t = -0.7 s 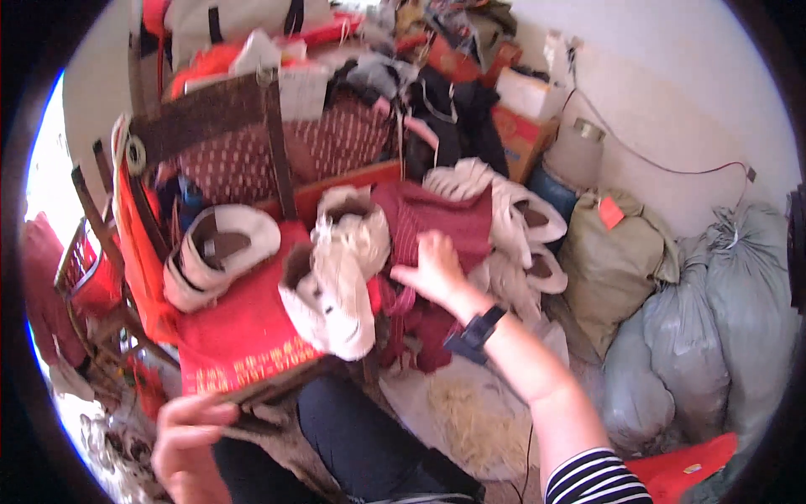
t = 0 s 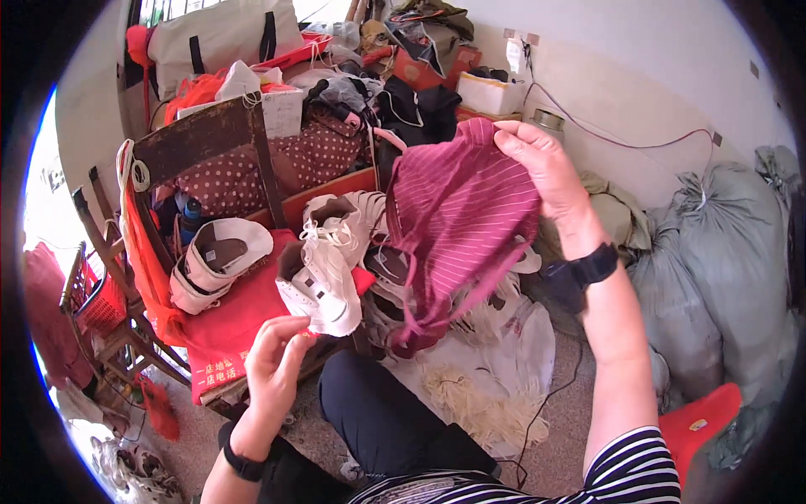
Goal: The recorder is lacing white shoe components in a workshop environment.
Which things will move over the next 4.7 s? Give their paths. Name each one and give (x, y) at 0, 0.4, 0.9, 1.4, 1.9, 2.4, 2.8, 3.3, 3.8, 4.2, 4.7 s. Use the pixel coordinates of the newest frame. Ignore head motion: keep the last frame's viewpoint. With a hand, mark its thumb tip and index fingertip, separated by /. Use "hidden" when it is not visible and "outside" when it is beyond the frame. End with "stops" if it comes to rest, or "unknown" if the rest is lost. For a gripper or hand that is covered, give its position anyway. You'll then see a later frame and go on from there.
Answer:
maroon striped apron: (463, 214) (461, 320) (416, 331) (386, 381) (396, 390) (413, 398) (397, 406) (374, 415) (345, 437) (334, 440) (343, 431)
left hand: (300, 339)/(309, 329) (401, 316)/(375, 269) (344, 291)/(350, 285) (309, 371)/(315, 364) (336, 388)/(334, 392) (362, 416)/(362, 418) (346, 433)/(339, 429) (375, 479)/(352, 442) outside/(347, 496) (293, 439)/(271, 427) (272, 423)/(259, 417)
right hand: (505, 138)/(490, 132) (424, 258)/(406, 259) (387, 285)/(372, 287) (360, 486)/(348, 480) (398, 485)/(382, 473) (390, 345)/(385, 338) (416, 353)/(411, 341) (407, 380)/(378, 367) (428, 397)/(408, 403) (370, 383)/(360, 380) (346, 379)/(340, 366)

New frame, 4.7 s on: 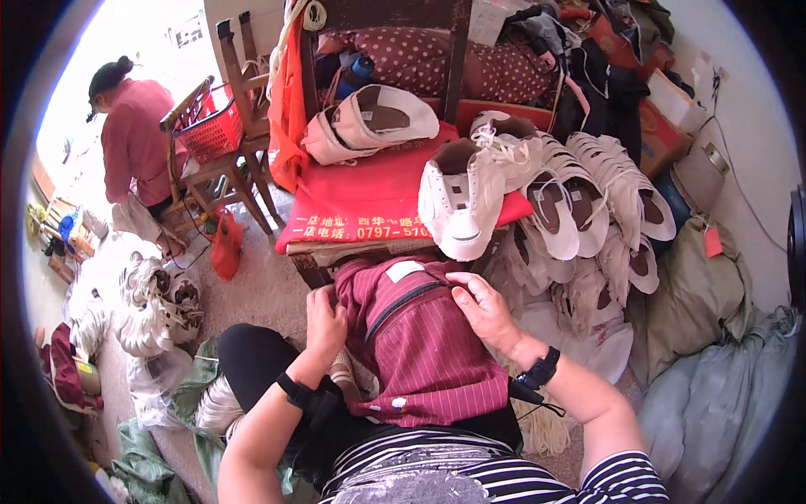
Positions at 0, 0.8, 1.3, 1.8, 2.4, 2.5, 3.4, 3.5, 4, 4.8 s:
maroon striped apron: (416, 343) (438, 347) (443, 349) (440, 347) (446, 384) stops
white shoe upper: (461, 202) (461, 202) (461, 202) (461, 202) (453, 204) (453, 207) (434, 307) (433, 316) (425, 315) (398, 316)
left hand: (343, 302)/(333, 290) (364, 306)/(360, 283) (383, 333)/(394, 331) (376, 330)/(389, 341) (392, 278)/(398, 272) (388, 275)/(394, 268) (414, 282)/(398, 251) (418, 287)/(398, 255) (400, 284)/(387, 259) (379, 279)/(368, 260)
right hand: (456, 292)/(453, 277) (485, 329)/(485, 329) (502, 317)/(488, 319) (489, 345)/(481, 349) (455, 187)/(491, 161) (455, 188)/(492, 162) (435, 286)/(465, 246) (432, 290)/(460, 251) (499, 297)/(490, 292) (516, 369)/(524, 366)

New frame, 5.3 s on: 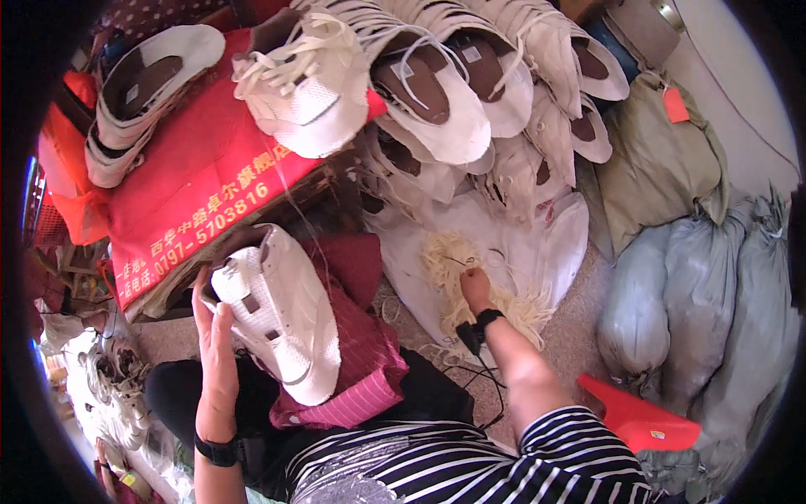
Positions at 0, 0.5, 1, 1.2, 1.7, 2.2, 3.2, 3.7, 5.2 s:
white shoe upper: (280, 312) (270, 312) (270, 312) (270, 312) (279, 313) (281, 315) (290, 309) (292, 306) (300, 301)
cream shoelace: hidden (338, 347) (307, 370) (294, 367) (291, 327) (288, 330) (291, 329) (290, 328) (315, 300)
left hand: (222, 305)/(207, 269) (292, 389)/(278, 342) (289, 400)/(289, 391) (307, 389)/(309, 382) (285, 351)/(280, 321) (287, 350)/(282, 325) (291, 350)/(284, 320) (291, 349)/(285, 320) (122, 426)/(120, 418)
right hand: (461, 275)/(468, 270) (347, 352)/(340, 359) (339, 352)/(342, 347) (300, 374)/(290, 368) (306, 322)/(303, 315) (300, 326)/(303, 320) (304, 325)/(306, 321) (300, 327)/(305, 324) (438, 278)/(437, 275)

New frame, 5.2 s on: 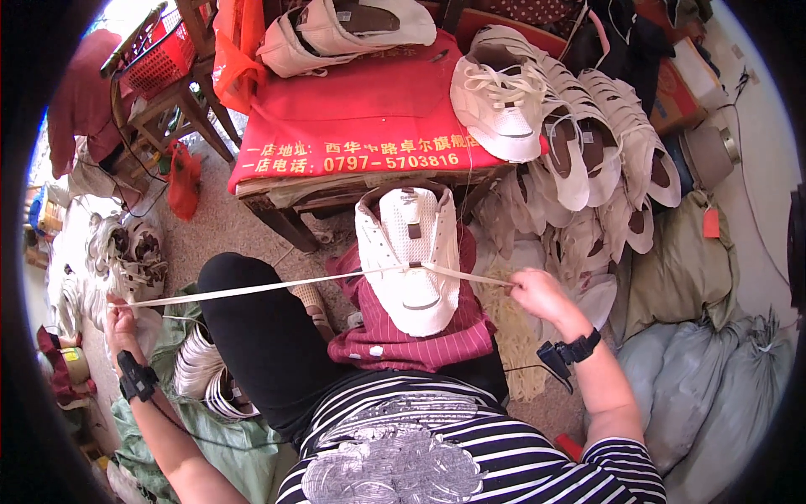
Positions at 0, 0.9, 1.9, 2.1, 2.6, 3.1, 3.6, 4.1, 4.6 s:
left hand: (111, 300)/(113, 293) (383, 269)/(386, 285) (381, 272)/(390, 244) (377, 278)/(381, 259) (389, 266)/(385, 261) (420, 247)/(414, 249) (390, 237)/(398, 231) (400, 243)/(411, 230) (389, 239)/(397, 226)
right hand: (512, 288)/(510, 286) (534, 275)/(533, 265) (451, 260)/(447, 267) (447, 259)/(446, 266) (442, 266)/(453, 278) (441, 265)/(457, 273) (443, 269)/(431, 237) (449, 266)/(449, 251) (435, 205)/(431, 220)

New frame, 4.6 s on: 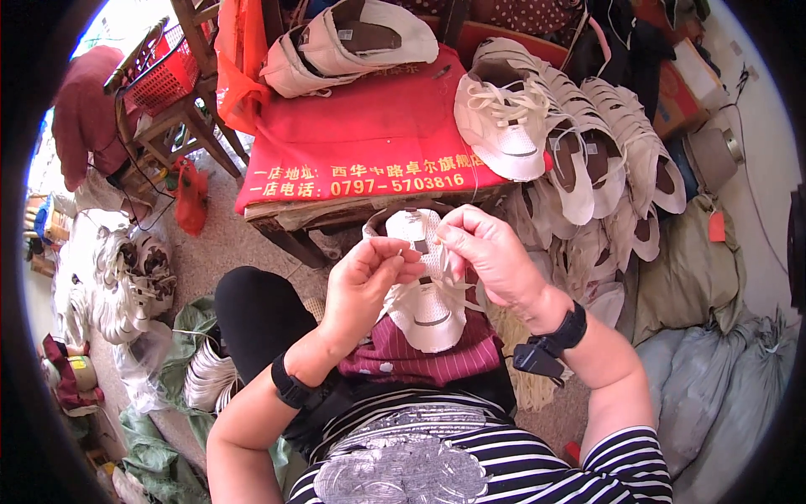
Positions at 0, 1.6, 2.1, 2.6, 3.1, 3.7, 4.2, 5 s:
white shoe upper: (422, 277) (419, 276) (419, 333) (426, 295) (419, 289) (436, 273) stops
cream shoelace: (426, 283) (407, 282) (384, 156) (411, 306) (308, 217) (316, 228) (298, 195) (336, 217)
left hand: (399, 260)/(406, 247) (348, 197)/(380, 264) (377, 168)/(401, 282) (204, 70)/(312, 191) (76, 133)/(76, 157) (222, 167)/(228, 192) (256, 142)/(280, 149) (291, 176)/(307, 189)
right hand: (444, 226)/(439, 241) (440, 285)/(444, 267) (406, 319)/(406, 307) (407, 230)/(389, 225) (392, 225)/(374, 226) (520, 366)/(520, 367) (487, 457)/(481, 454) (499, 472)/(492, 464)

